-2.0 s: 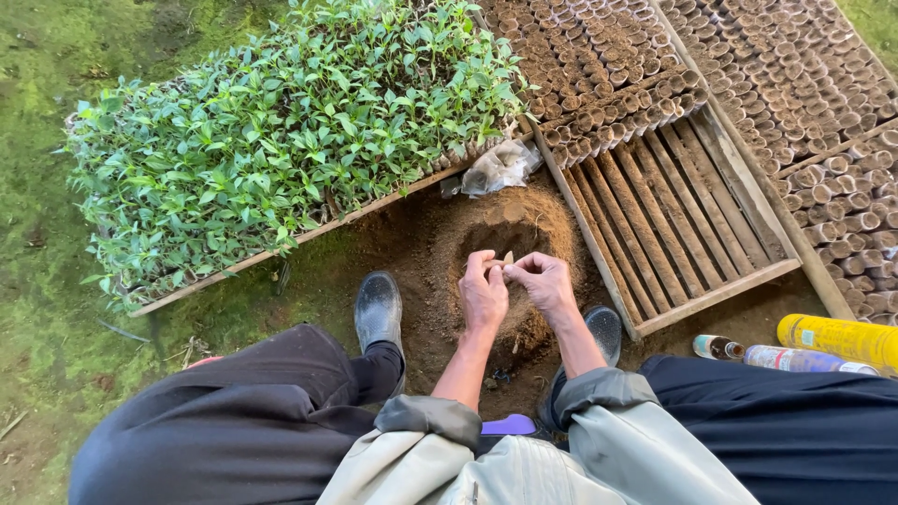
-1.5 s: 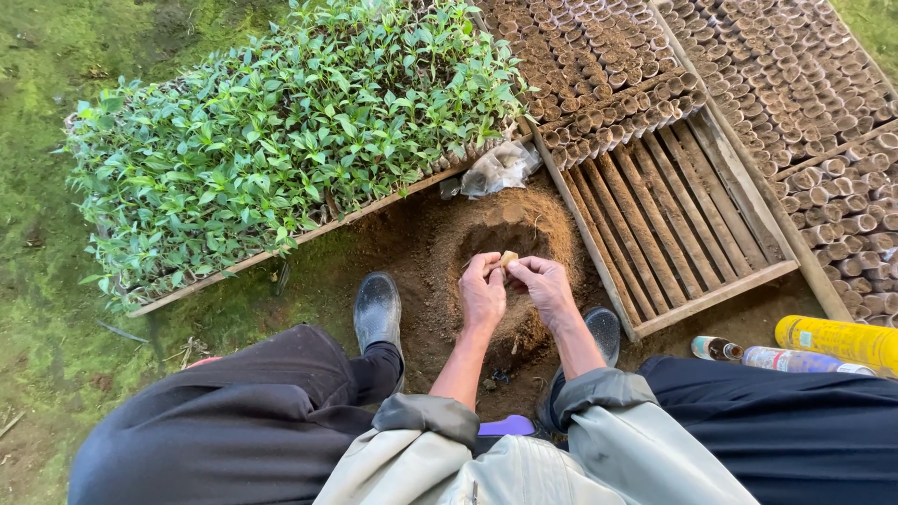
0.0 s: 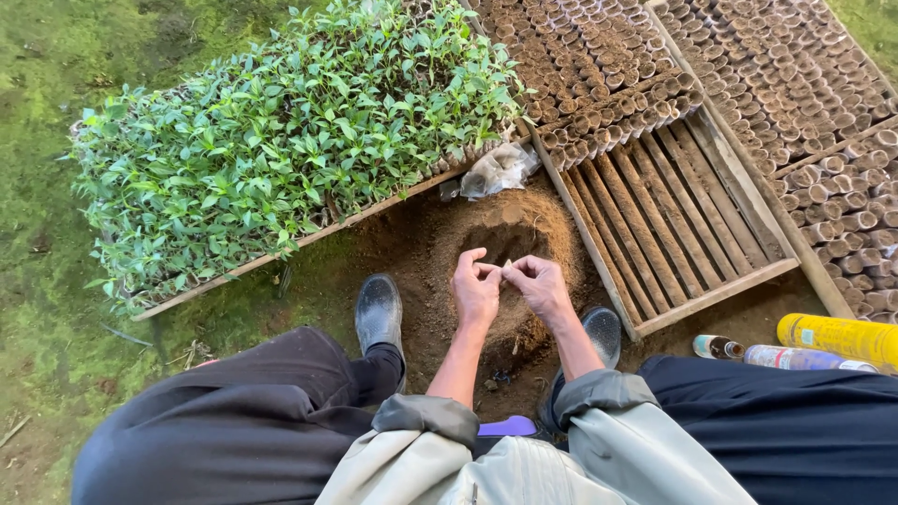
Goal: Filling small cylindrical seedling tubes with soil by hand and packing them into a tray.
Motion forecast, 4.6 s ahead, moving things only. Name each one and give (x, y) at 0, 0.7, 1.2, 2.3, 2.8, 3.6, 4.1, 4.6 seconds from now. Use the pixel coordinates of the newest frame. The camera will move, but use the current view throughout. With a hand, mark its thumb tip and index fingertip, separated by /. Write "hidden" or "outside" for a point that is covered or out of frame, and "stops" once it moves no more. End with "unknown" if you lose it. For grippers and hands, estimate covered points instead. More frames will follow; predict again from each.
small tan seedling tube: (505, 268) (502, 272) (486, 272) (488, 267) (484, 264) (459, 260) (472, 263) (485, 266)
left hand: (498, 276)/(487, 254) (495, 276)/(489, 261) (494, 276)/(487, 262) (476, 278)/(475, 267) (482, 271)/(486, 271) (454, 263)/(457, 264) (468, 267)/(470, 268) (485, 271)/(488, 273)
right hand: (501, 271)/(504, 275) (503, 279)/(511, 270) (492, 271)/(493, 271) (497, 271)/(497, 271) (488, 272)/(487, 270) (470, 323)/(476, 296) (497, 280)/(492, 270) (498, 269)/(488, 256)

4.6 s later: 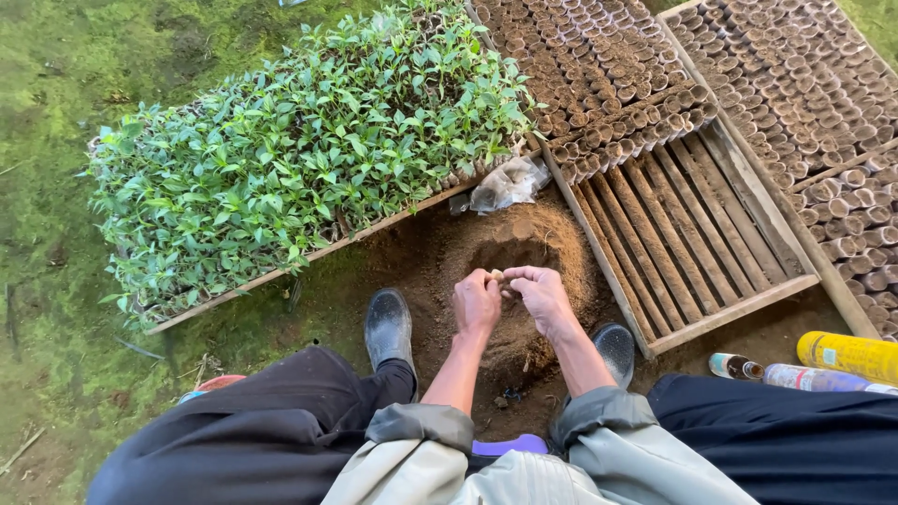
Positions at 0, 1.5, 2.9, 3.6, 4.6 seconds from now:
left hand: (498, 284)/(501, 285) (500, 283)/(506, 282) (477, 271)/(479, 263) stops
right hand: (512, 282)/(501, 268) (512, 294)/(506, 287) (515, 274)/(521, 258) (511, 322)/(502, 320) (501, 263)/(494, 257)

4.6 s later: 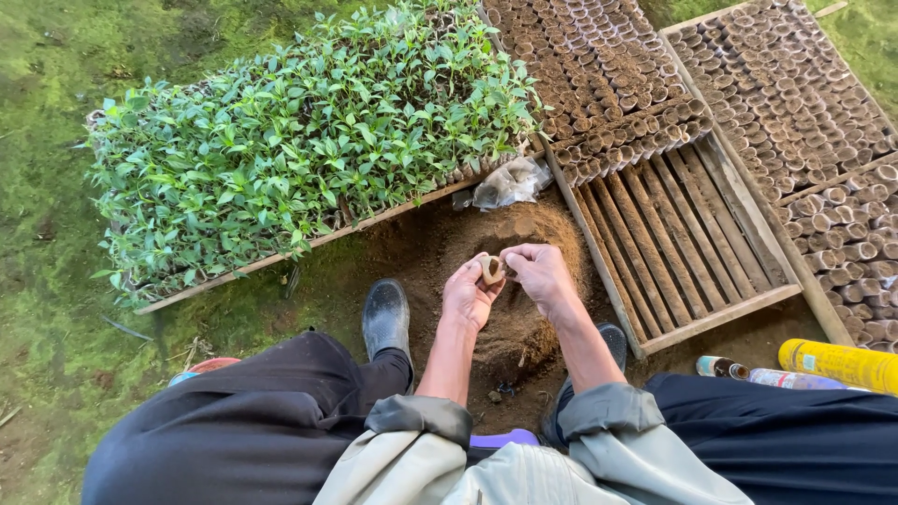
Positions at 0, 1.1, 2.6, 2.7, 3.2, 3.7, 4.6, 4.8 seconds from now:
right hand: (504, 256)/(497, 250) (507, 271)/(490, 258) (520, 258)/(517, 253) (514, 257)/(509, 250) (514, 260)/(503, 251) (500, 284)/(496, 276) (519, 259)/(509, 253) (515, 262)/(502, 254)

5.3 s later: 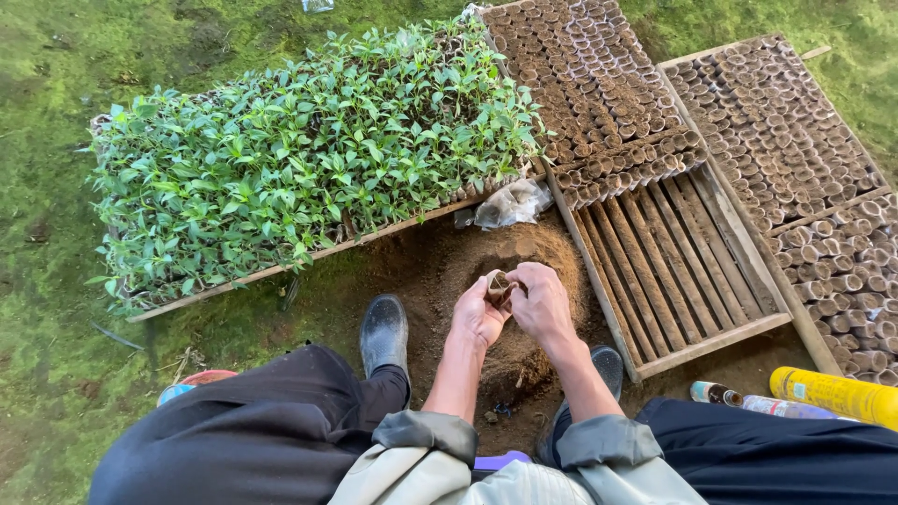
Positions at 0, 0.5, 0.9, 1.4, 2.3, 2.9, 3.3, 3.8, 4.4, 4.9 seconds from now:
right hand: (515, 289)/(508, 279) (500, 296)/(495, 286) (523, 279)/(523, 278) (486, 349)/(501, 330) (516, 269)/(510, 260) (514, 280)/(498, 271) (509, 274)/(517, 266) (507, 307)/(515, 298) (511, 324)/(505, 320) (499, 274)/(493, 267)

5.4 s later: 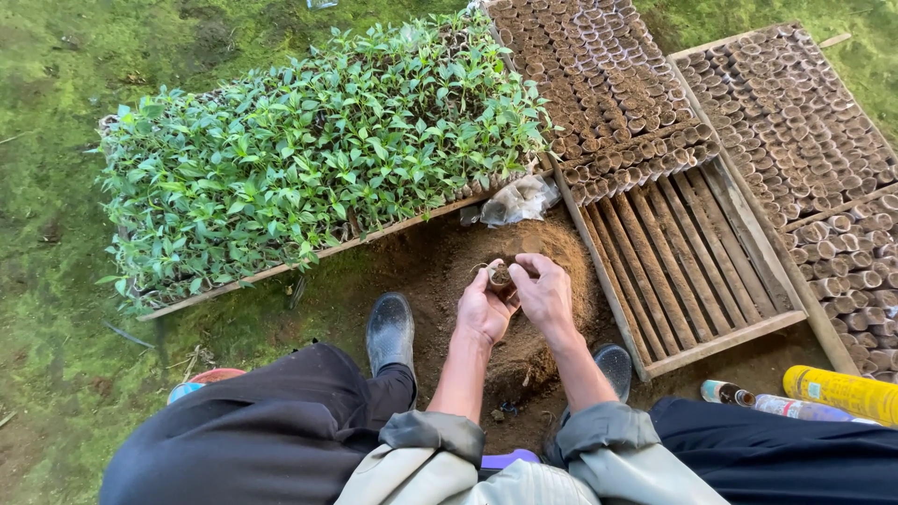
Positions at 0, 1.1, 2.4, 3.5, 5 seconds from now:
small tan seedling tube: (501, 275) (505, 277) (590, 236) (596, 209) (595, 202)
left hand: (480, 266)/(497, 259) (484, 266)/(506, 264) (592, 236)/(576, 236) (590, 222)/(575, 217) (465, 245)/(468, 244)
right hand: (512, 269)/(515, 260) (515, 258)/(512, 256) (590, 236)/(592, 232) (607, 200)/(604, 200) (492, 270)/(491, 270)

